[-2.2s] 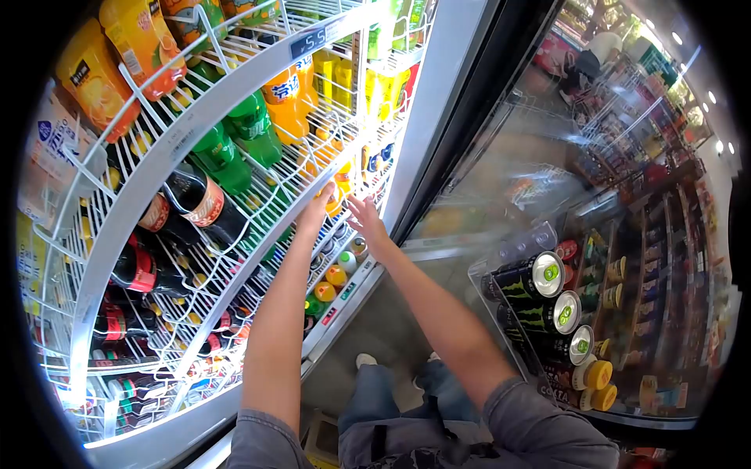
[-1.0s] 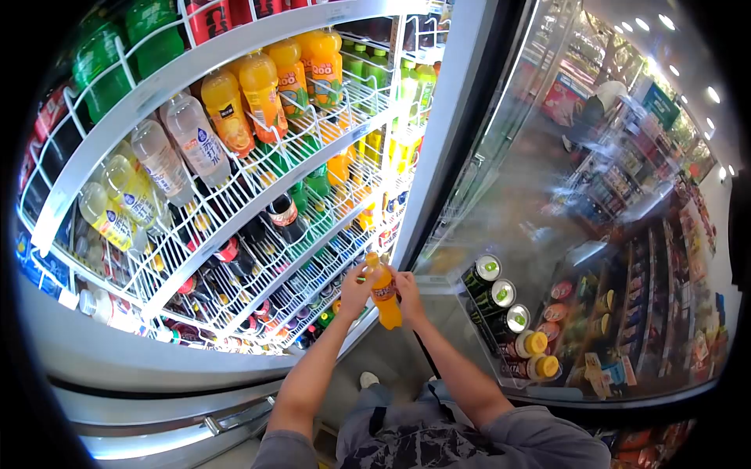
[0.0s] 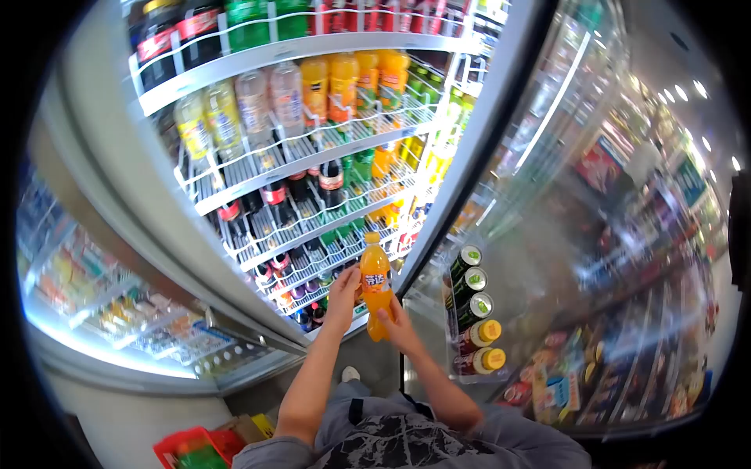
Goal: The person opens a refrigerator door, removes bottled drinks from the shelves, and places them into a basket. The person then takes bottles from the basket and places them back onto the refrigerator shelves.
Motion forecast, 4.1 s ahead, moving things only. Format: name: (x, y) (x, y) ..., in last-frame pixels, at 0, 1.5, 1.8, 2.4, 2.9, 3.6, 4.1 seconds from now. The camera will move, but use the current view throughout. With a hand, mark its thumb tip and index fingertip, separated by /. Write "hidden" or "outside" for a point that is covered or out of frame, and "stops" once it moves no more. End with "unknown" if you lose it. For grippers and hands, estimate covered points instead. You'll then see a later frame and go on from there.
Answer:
orange Fanta bottle: (375, 287) (234, 411) (200, 425) outside outside outside outside
left hand: (355, 269)/(361, 263) (246, 436)/(226, 413) (211, 447)/(194, 429) outside outside outside outside
right hand: (377, 309)/(382, 288) (254, 436)/(241, 405) (220, 451)/(205, 421) outside/(179, 468) outside outside outside

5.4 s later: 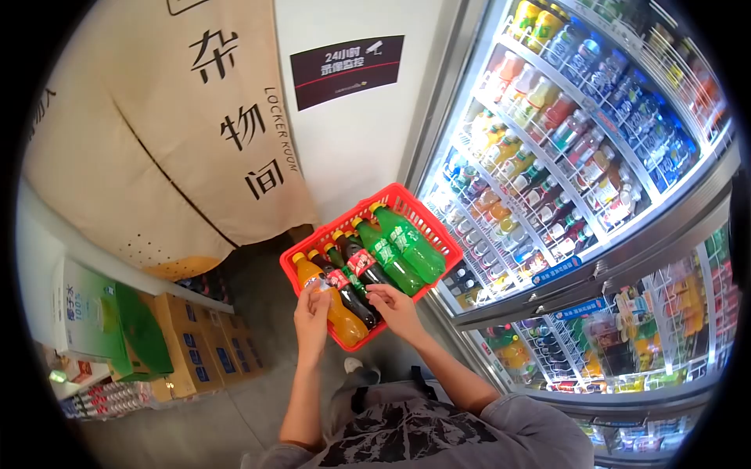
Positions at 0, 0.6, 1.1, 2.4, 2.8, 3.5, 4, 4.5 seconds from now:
green Sprite bottle: (410, 243) (410, 243) (410, 243) (410, 243) (407, 244) (409, 243) (444, 246) (513, 278)
left hand: (327, 295)/(321, 282) (376, 300)/(370, 287) (394, 336)/(385, 324) (405, 266)/(388, 252) (407, 258)/(390, 247) (411, 257)/(395, 249) (456, 263)/(446, 245) (525, 302)/(521, 275)
right hand: (372, 297)/(368, 288) (437, 295)/(431, 274) (485, 302)/(475, 281) (459, 254)/(451, 237) (426, 245)/(426, 227) (421, 263)/(432, 238) (465, 272)/(476, 249) (528, 306)/(540, 288)

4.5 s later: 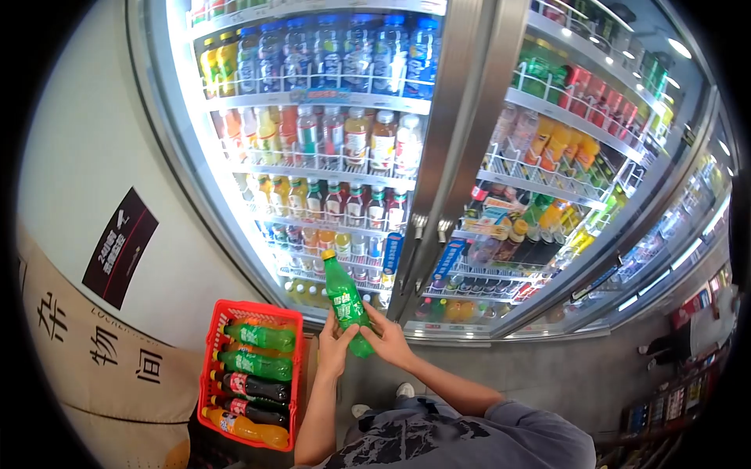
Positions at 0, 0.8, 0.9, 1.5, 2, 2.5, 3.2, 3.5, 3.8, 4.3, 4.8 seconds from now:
green Sprite bottle: (347, 304) (402, 275) (400, 276) (399, 286) (400, 324) (427, 357) (496, 429) (523, 429) (522, 423) (503, 351) (499, 299)
glass refrigerator door: (546, 199) (570, 181) (565, 180) (559, 201) (556, 218) (577, 248) (622, 335) (646, 339) stops
left hand: (357, 327)/(341, 304) (413, 297)/(393, 273) (412, 298)/(391, 274) (406, 312)/(389, 283) (399, 353)/(389, 321) (425, 390)/(416, 353) (485, 456)/(489, 426) (511, 454)/(517, 424) (512, 447)/(516, 419) (499, 367)/(497, 347) (495, 310)/(488, 293)
right hand: (362, 328)/(365, 302) (420, 251)/(431, 251) (420, 250)/(432, 254) (422, 251)/(434, 266) (446, 295)/(441, 308) (478, 372)/(471, 375) (561, 455)/(550, 459) outside (543, 457)/(551, 448) (507, 354)/(503, 349) (504, 297)/(499, 296)

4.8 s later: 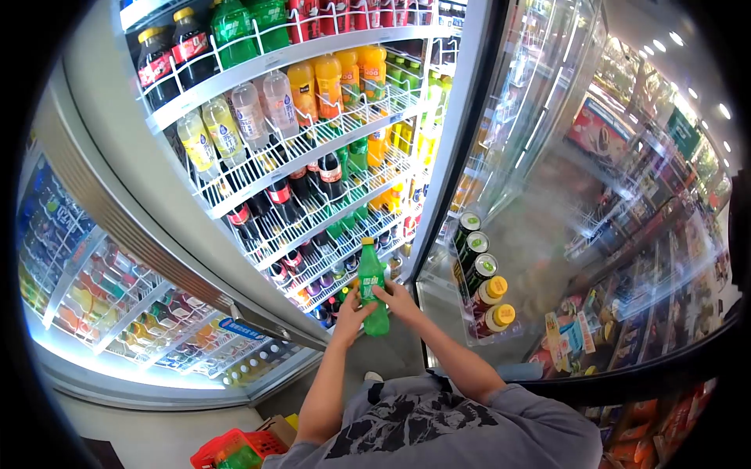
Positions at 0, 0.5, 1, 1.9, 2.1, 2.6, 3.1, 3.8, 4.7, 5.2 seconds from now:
green Sprite bottle: (373, 287) (356, 270) (352, 248) (347, 228) (348, 227) (341, 226) stops
left hand: (375, 305)/(360, 288) (352, 280)/(347, 271) (345, 250)/(345, 245) (336, 229)/(336, 231) (337, 228)/(339, 231) (333, 227)/(333, 228) (341, 253)/(337, 249) (356, 291)/(351, 279) (291, 466)/(284, 450) outside
right hand: (374, 289)/(372, 285) (356, 277)/(362, 257) (355, 256)/(357, 234) (348, 231)/(348, 216) (349, 230)/(350, 218) (346, 231)/(348, 222) (358, 244)/(360, 233) (382, 274)/(376, 264) (304, 441)/(290, 428) outside

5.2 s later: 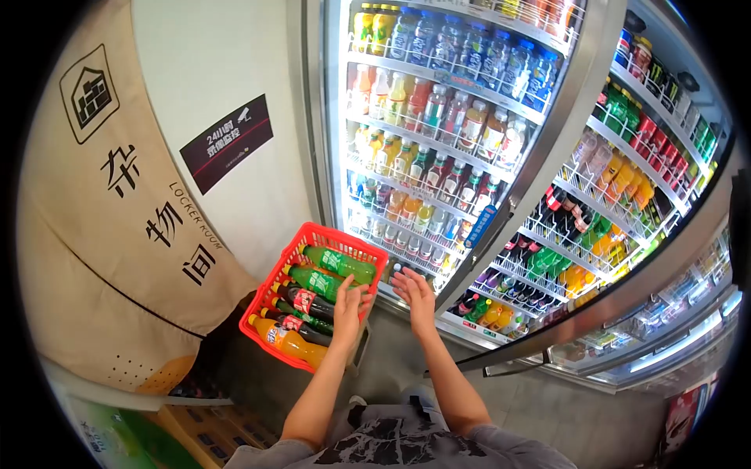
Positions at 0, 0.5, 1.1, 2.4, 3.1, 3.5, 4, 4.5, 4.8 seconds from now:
green Sprite bottle: (322, 284) (322, 284) (322, 284) (325, 267) (340, 260) (396, 268) (481, 247) (489, 249) (480, 245)
glass refrigerator door: (628, 305) (628, 305) (628, 305) (628, 305) (628, 305) (628, 305) (628, 305) (624, 204) (619, 206)
left hand: (356, 289)/(354, 276) (300, 268)/(297, 259) (284, 276)/(292, 276) (327, 269)/(314, 273) (343, 269)/(325, 262) (406, 280)/(388, 262) (491, 261)/(477, 239) (501, 261)/(488, 241) (491, 257)/(478, 236)
right hand: (411, 280)/(404, 270) (356, 247)/(350, 241) (327, 260)/(325, 254) (335, 273)/(330, 251) (356, 268)/(350, 243) (412, 281)/(412, 256) (498, 263)/(501, 241) (512, 227)/(521, 227) (506, 222)/(518, 230)

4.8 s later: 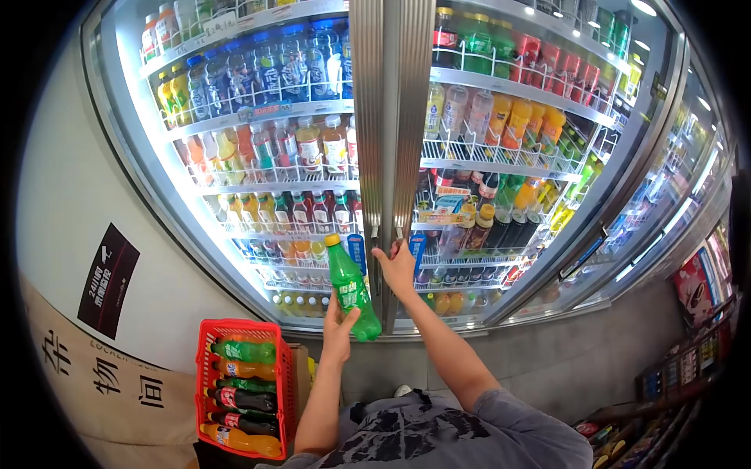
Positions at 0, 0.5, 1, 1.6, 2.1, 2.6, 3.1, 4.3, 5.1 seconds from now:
green Sprite bottle: (352, 290) (345, 317) (368, 356) (458, 420) (535, 444) (554, 420) (524, 327) (505, 290) (489, 271)
glass refrigerator door: (510, 176) (519, 194) (525, 241) (569, 304) (618, 328) (645, 318) stops
left hand: (359, 310)/(341, 286) (348, 341)/(333, 314) (368, 383)/(356, 348) (453, 449)/(447, 411) outside/(529, 435) (545, 441)/(550, 409) (517, 344)/(515, 316) (503, 303)/(494, 284) (487, 282)/(480, 266)
right hand: (373, 250)/(393, 252) (385, 262)/(396, 275) (426, 336)/(426, 342) (518, 435)/(516, 430) (593, 450)/(592, 442) (563, 434)/(573, 422) (532, 331)/(538, 319) (511, 289)/(516, 281) (499, 270)/(502, 265)

